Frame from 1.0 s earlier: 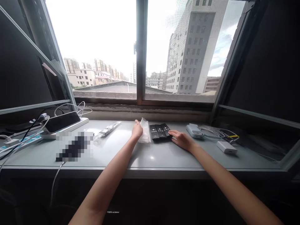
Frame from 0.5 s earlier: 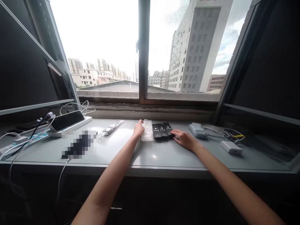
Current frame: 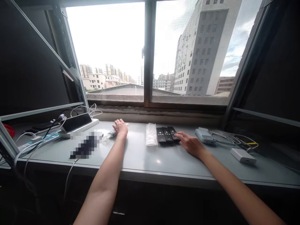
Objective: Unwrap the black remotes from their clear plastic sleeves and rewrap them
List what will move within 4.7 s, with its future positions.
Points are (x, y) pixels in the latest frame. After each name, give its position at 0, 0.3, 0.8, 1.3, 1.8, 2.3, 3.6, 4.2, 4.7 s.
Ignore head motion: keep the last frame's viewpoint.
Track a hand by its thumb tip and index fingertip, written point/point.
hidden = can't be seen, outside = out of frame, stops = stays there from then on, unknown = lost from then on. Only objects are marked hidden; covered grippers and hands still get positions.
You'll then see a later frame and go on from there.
black remote control: (114, 132) (120, 127) (130, 123) (143, 126) (146, 125) (149, 124) (148, 122) (148, 129) (191, 128)
clear plastic sleeve: (112, 133) (118, 128) (130, 125) (144, 127) (145, 124) (148, 123) (146, 120) (138, 122) (148, 128)
left hand: (127, 123)/(126, 121) (120, 129)/(118, 127) (129, 122)/(132, 123) (139, 122)/(142, 122) (141, 123)/(145, 123) (145, 123)/(149, 124) unknown
right hand: (182, 140)/(175, 135) (183, 139)/(175, 136) (175, 137)/(168, 136) (150, 133)/(149, 134) (152, 131)/(154, 136) (155, 131)/(152, 132) (156, 132)/(152, 130) (157, 142)/(153, 139) (197, 137)/(191, 135)

